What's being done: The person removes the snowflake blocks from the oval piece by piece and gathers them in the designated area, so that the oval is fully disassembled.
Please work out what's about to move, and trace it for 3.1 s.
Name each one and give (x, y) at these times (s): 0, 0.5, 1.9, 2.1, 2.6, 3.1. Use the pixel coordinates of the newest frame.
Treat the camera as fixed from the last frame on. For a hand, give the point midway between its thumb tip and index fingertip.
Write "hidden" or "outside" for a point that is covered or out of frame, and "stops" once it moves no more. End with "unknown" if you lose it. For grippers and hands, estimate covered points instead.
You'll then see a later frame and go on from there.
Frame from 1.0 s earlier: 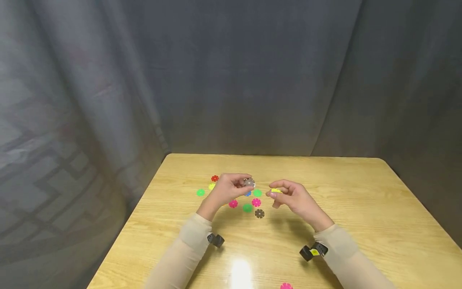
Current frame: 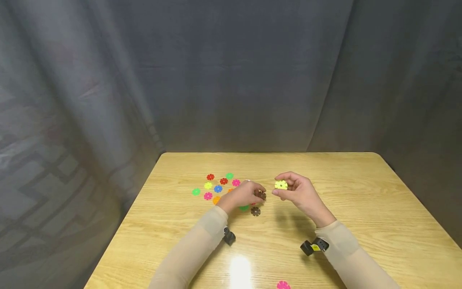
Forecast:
yellow snowflake block: (281, 185) (280, 184) (265, 191) (265, 191) (265, 191) hidden
left hand: (268, 200) (267, 202) (265, 187) stops
right hand: (277, 187) (277, 186) (263, 194) stops

